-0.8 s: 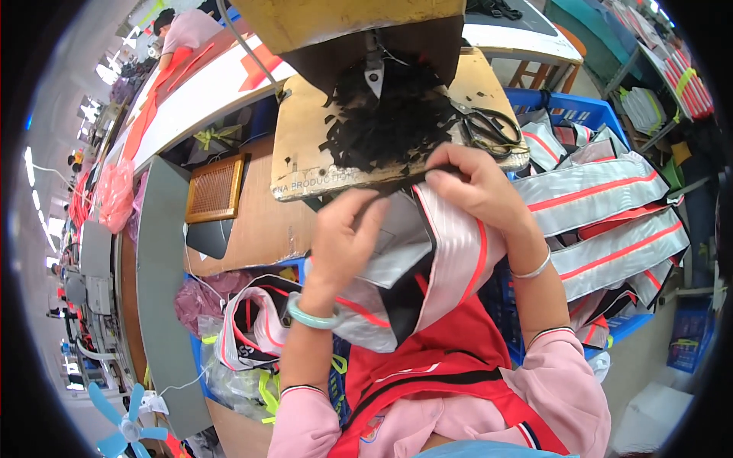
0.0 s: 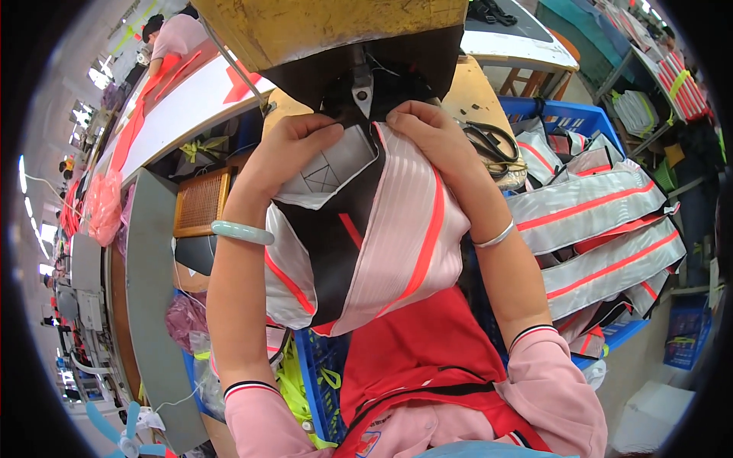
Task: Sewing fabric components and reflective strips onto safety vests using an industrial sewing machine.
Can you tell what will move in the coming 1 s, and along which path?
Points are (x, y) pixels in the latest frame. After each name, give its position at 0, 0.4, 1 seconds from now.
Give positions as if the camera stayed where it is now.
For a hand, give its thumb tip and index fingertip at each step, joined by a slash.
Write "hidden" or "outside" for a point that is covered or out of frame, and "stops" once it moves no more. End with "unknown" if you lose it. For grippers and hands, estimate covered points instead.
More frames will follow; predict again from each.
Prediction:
silver reflective vest piece with red stripes: (364, 229) (364, 230) (356, 262)
left hand: (338, 132)/(340, 134) (332, 139)/(332, 138) (353, 152)/(348, 146)
right hand: (392, 118)/(386, 125) (409, 131)/(402, 141) (386, 133)/(386, 138)

